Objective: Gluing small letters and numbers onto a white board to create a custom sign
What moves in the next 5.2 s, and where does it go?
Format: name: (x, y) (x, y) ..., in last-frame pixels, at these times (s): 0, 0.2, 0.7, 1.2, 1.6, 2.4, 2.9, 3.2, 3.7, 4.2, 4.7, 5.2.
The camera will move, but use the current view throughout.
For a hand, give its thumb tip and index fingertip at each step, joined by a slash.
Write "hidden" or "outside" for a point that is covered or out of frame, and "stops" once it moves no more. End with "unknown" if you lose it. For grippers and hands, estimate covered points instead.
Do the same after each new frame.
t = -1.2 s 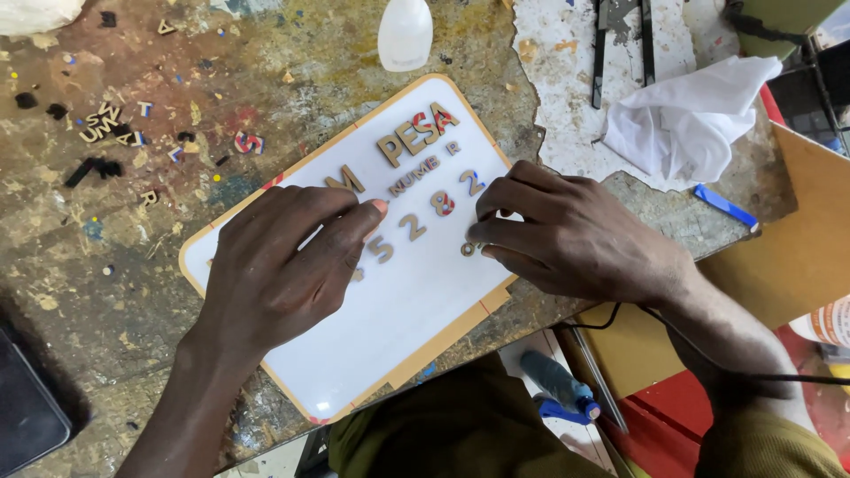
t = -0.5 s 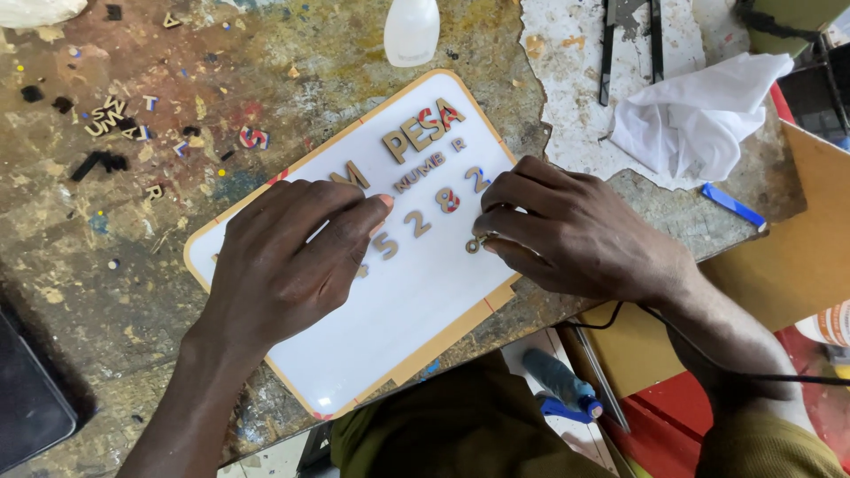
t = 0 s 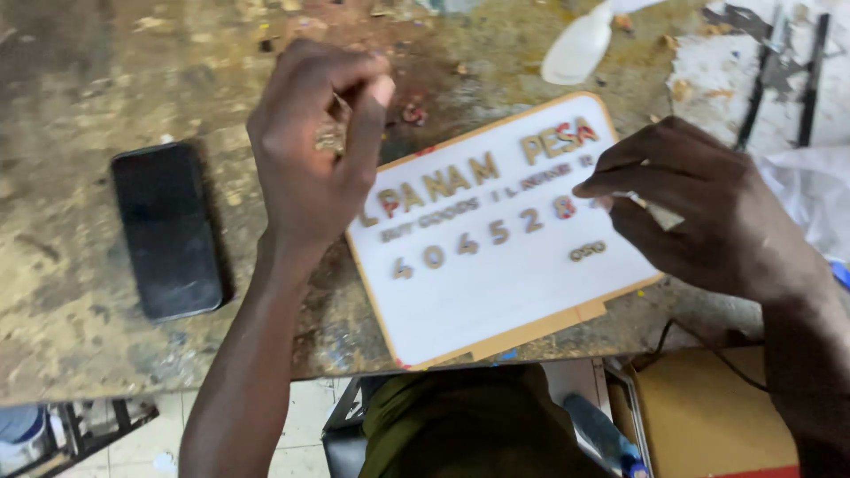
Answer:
small gold cut-out letter: hidden hidden hidden (574, 155) (534, 188) (526, 178) (536, 201) (566, 243) (567, 262) stops
left hand: (376, 108)/(377, 72) (330, 70)/(332, 62) (396, 131)/(416, 122) (476, 155)/(470, 157) (515, 190)/(490, 177) (523, 182)/(503, 157) (525, 192)/(514, 168) (514, 180)/(509, 163) stops
right hand: (606, 196)/(584, 193) (574, 170)/(545, 173) (587, 147)/(564, 143) (582, 167)/(567, 159) (558, 196)/(548, 177) (539, 187)/(540, 176) (539, 208)/(542, 190) (568, 239)/(571, 234) (574, 257)/(588, 248) (571, 258)/(581, 247) (575, 255)/(585, 252) (566, 262)/(585, 247)

